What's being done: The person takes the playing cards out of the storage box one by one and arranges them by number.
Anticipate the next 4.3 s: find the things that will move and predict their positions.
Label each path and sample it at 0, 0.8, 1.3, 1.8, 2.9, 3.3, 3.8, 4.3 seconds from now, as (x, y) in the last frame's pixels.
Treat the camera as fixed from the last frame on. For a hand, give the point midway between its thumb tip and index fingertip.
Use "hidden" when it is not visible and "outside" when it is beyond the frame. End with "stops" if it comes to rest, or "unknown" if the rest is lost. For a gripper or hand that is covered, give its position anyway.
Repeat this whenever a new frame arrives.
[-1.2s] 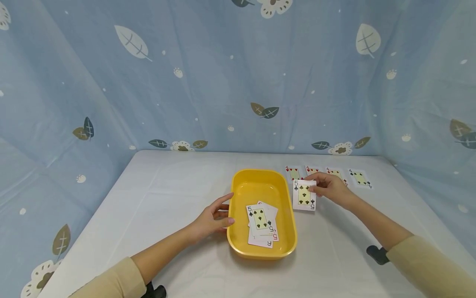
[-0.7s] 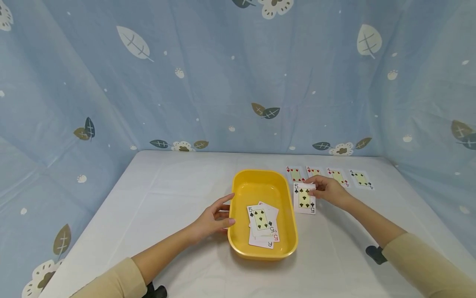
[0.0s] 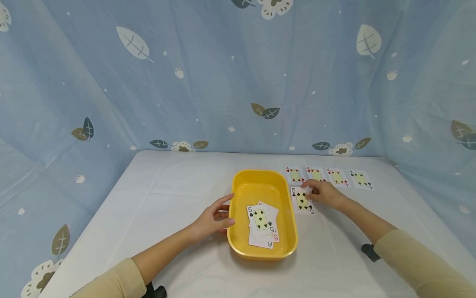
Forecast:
right hand: (304, 194) (300, 195) (295, 188) (283, 189) (256, 213) (257, 217) (255, 221) (250, 216)

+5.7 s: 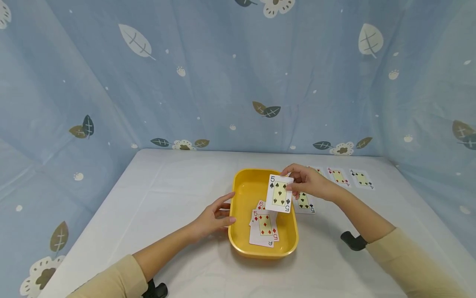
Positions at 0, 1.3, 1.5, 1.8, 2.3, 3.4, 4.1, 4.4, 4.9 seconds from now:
five of spades playing card: (280, 194) (330, 194) (332, 196) (332, 198) (329, 200) stops
right hand: (282, 183) (333, 185) (336, 187) (335, 190) (331, 192) (328, 194) (319, 187) (311, 187) (292, 189)

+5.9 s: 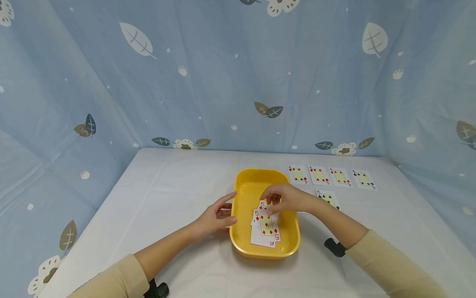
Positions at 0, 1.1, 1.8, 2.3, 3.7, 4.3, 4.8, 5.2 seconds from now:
five of diamonds playing card: (267, 225) (266, 225) (260, 215) (259, 208) (306, 189) (327, 195) (345, 197) (357, 203)
right hand: (263, 210) (263, 218) (259, 204) (261, 197) (313, 178) (332, 185) (350, 187) (359, 193)

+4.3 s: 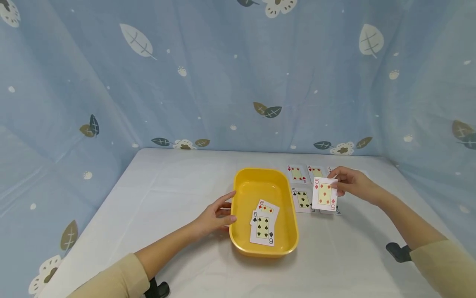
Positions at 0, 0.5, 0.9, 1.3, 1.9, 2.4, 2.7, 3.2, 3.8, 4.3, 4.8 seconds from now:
five of diamonds playing card: (325, 194) (343, 196) (355, 202) (356, 202) (353, 204) stops
right hand: (330, 184) (349, 186) (358, 192) (359, 193) (353, 197) (353, 199) (344, 197) (328, 189) (308, 191) (294, 195) (279, 199)

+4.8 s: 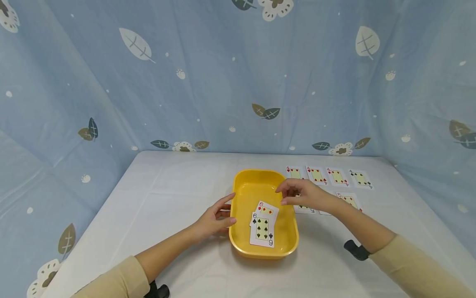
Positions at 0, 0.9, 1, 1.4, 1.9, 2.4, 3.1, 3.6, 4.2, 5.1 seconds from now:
six of spades playing card: (262, 229) (262, 229) (262, 229) (262, 229) (261, 230) (261, 231) (255, 226) (256, 216) (267, 207) (297, 216)
right hand: (278, 200) (260, 212) (258, 214) (255, 220) (257, 223) (259, 225) (252, 215) (256, 206) (271, 197) (303, 205)

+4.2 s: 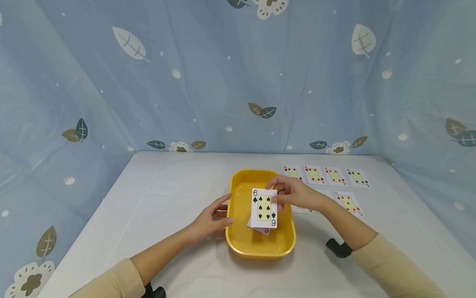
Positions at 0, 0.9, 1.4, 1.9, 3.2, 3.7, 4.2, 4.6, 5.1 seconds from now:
six of spades playing card: (264, 208) (294, 217) (313, 224) (313, 232) (309, 236) stops
right hand: (268, 197) (300, 205) (320, 213) (316, 223) (309, 227) (309, 228) (306, 219) (301, 208) (290, 199)

